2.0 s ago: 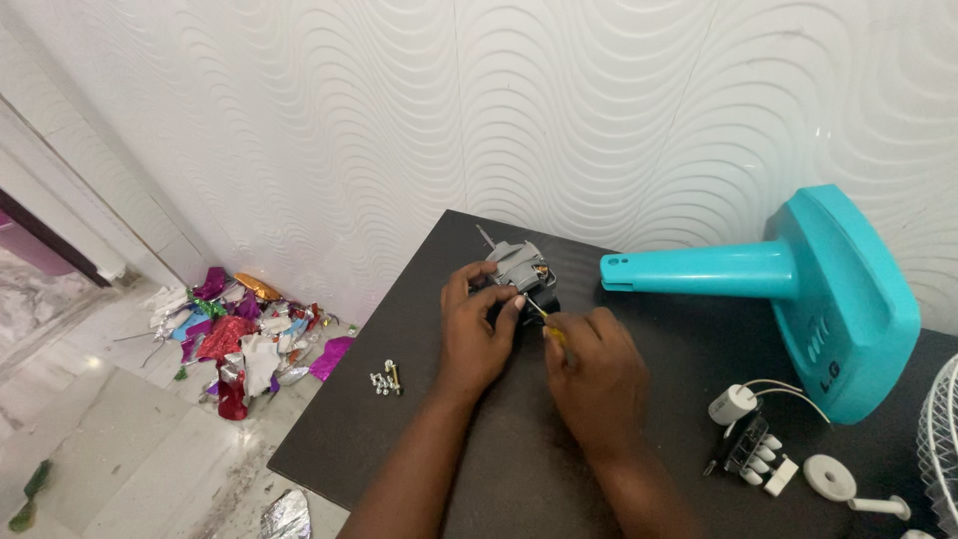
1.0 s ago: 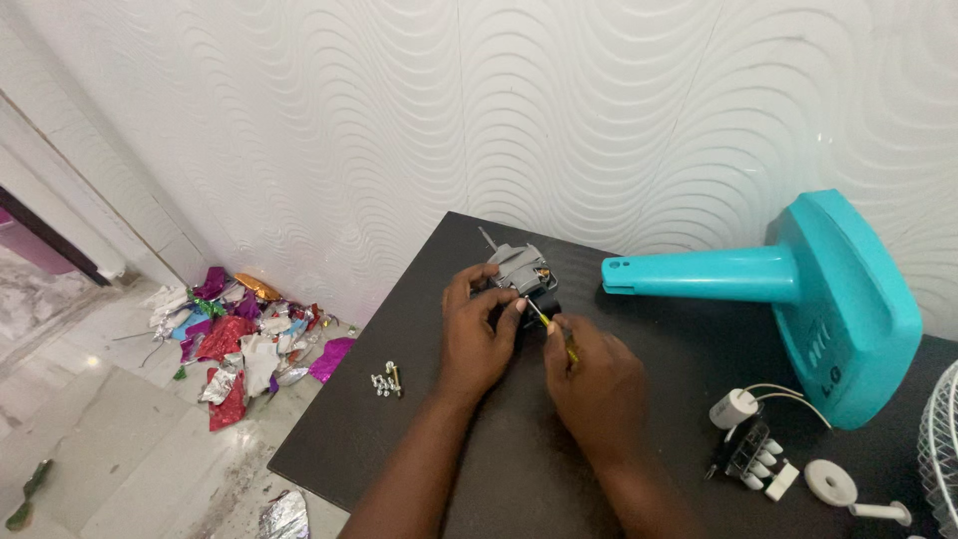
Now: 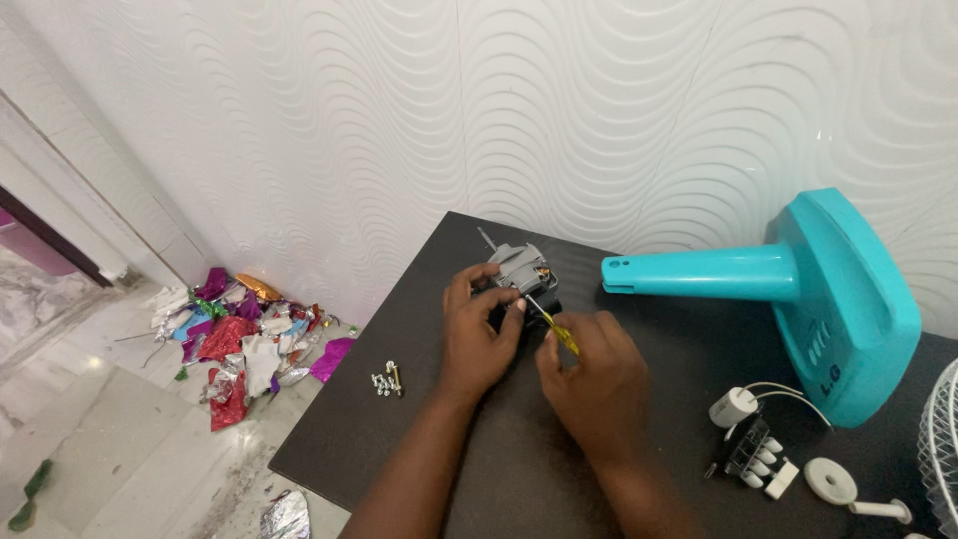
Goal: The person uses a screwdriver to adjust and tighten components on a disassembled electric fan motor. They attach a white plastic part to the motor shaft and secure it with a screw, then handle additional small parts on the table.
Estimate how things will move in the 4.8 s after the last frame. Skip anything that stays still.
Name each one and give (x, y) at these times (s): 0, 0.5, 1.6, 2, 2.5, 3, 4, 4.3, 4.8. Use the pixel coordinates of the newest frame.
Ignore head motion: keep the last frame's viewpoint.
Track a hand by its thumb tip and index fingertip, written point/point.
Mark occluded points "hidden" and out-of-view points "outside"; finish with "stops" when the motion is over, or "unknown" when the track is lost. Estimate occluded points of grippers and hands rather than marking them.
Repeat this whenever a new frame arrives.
yellow-handled screwdriver: (555, 326) (552, 329) (559, 326) (569, 322) (576, 317) (577, 323) (588, 313) (579, 321) (586, 315)
left hand: (520, 306)/(517, 296) (521, 306)/(518, 296) (522, 307)/(490, 275) (536, 301)/(473, 275) (535, 301)/(482, 276) (537, 305)/(481, 276) (534, 301)/(486, 275) (536, 303)/(494, 280) (525, 292)/(496, 284)
right hand: (551, 335)/(561, 322) (547, 339)/(554, 321) (554, 331)/(570, 320) (563, 326)/(578, 317) (572, 324)/(579, 312) (571, 326)/(577, 320) (570, 320)/(591, 315) (562, 325)/(581, 308) (568, 311)/(568, 324)

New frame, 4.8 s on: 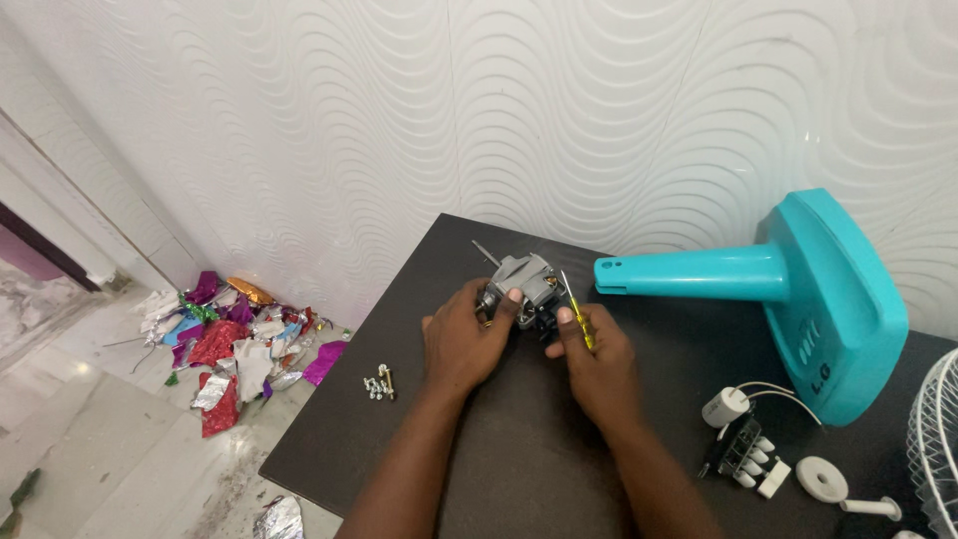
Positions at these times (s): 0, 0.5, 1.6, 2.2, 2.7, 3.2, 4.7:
yellow-handled screwdriver: (579, 316) (580, 317) (565, 322) (547, 332) (568, 320) (591, 324) (580, 323)
left hand: (519, 294)/(490, 286) (516, 303)/(490, 277) (511, 293)/(488, 268) (521, 294)/(471, 275) (513, 291)/(439, 256) (540, 315)/(469, 260) (439, 282)/(421, 276)
right hand: (562, 312)/(562, 325) (561, 315)/(565, 314) (562, 333)/(567, 318) (546, 342)/(549, 332) (558, 323)/(566, 314) (583, 335)/(594, 303) (575, 332)/(573, 293)

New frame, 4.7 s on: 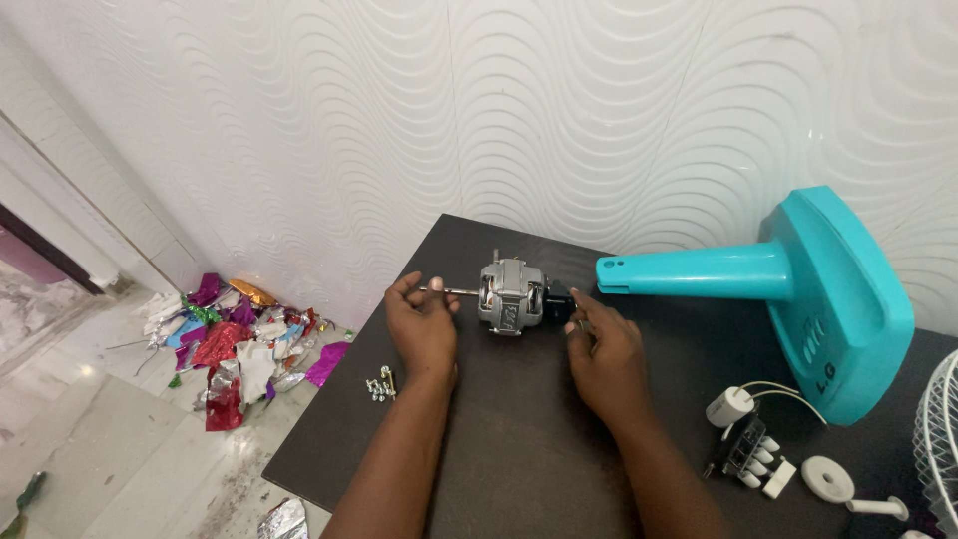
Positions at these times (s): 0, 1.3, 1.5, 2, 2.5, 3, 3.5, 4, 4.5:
yellow-handled screwdriver: (581, 322) (583, 326) (585, 326) (588, 330) (601, 343) stops
left hand: (438, 281)/(421, 275) (421, 272)/(427, 285) (426, 276)/(424, 283) (489, 274)/(478, 280) (516, 278)/(483, 271) (553, 320)/(531, 299) (620, 402)/(634, 353) (655, 382)/(655, 359) (663, 394)/(661, 371)
right hand: (575, 331)/(573, 292) (570, 333)/(575, 294) (572, 336)/(581, 297) (571, 346)/(594, 300) (576, 374)/(600, 309) (593, 400)/(621, 332) (641, 370)/(641, 340) (660, 377)/(670, 334) (653, 384)/(669, 336)

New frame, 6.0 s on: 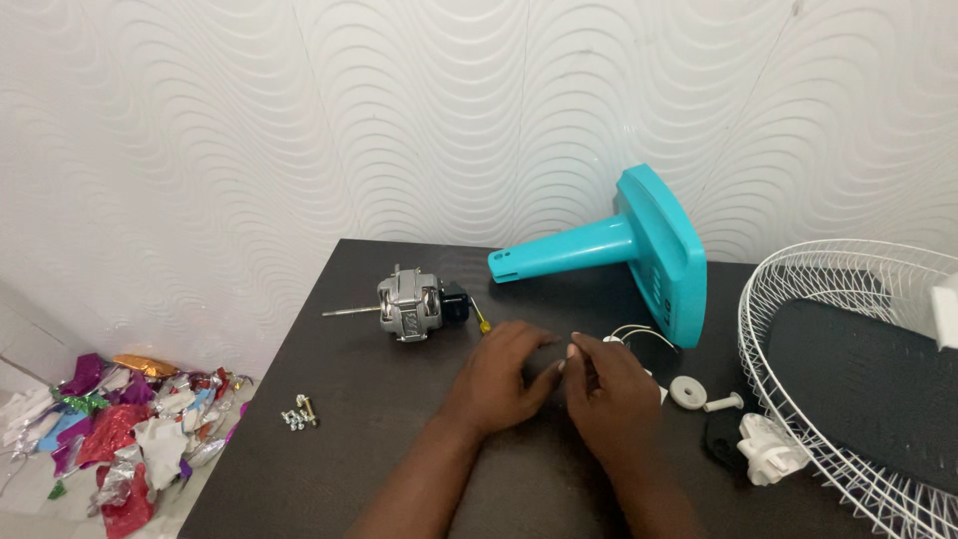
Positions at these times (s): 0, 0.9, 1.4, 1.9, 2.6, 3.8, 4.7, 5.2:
round white plastic disc: (687, 392) (687, 389) (681, 388) hidden hidden (617, 373) (545, 371) (509, 330)
left hand: (558, 367)/(550, 338) (560, 364)/(555, 342) (560, 363)/(555, 341) (554, 362)/(550, 341) (550, 355)/(549, 336) (467, 309)/(467, 288) (527, 387)/(527, 356) (495, 343)/(490, 325)
right hand: (571, 351)/(578, 336) (685, 391)/(697, 372) (681, 394)/(693, 376) (679, 398)/(678, 382) (677, 390)/(678, 377) (615, 377)/(625, 360) (557, 382)/(556, 362) (499, 342)/(505, 309)

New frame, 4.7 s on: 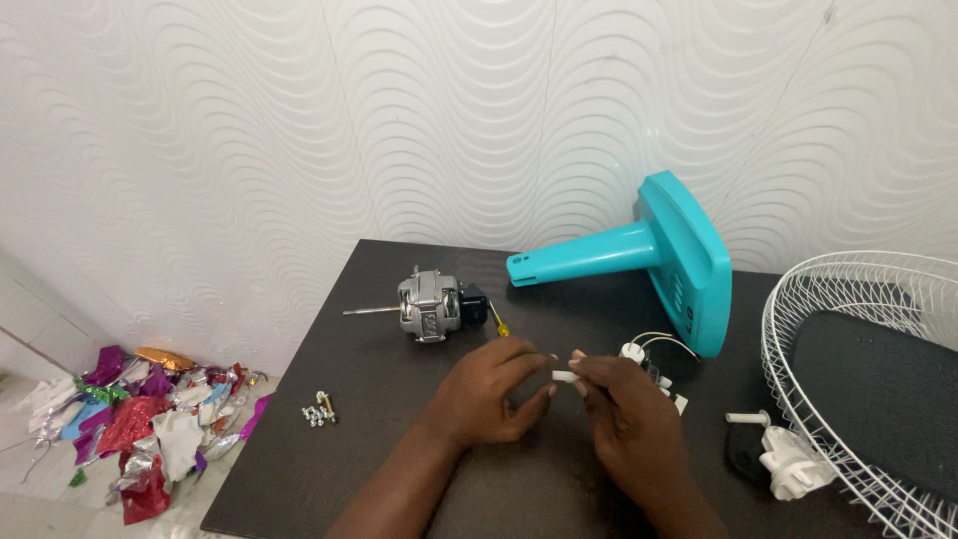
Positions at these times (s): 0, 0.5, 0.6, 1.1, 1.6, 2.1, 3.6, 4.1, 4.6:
round white plastic disc: (564, 376) (527, 333) (519, 328) (501, 301) (500, 305) (500, 300) (494, 304) stops
left hand: (548, 392)/(549, 361) (516, 347)/(512, 328) (510, 340)/(504, 323) (489, 322)/(481, 311) (489, 319)/(483, 305) (473, 311)/(467, 297) (471, 321)/(410, 280) (437, 300)/(404, 271) (447, 292)/(412, 279)
right hand: (579, 387)/(578, 367) (520, 346)/(527, 312) (510, 342)/(515, 311) (491, 308)/(503, 290) (502, 308)/(506, 294) (494, 312)/(510, 292) (489, 315)/(503, 294) (485, 314)/(494, 296) (488, 314)/(494, 299)

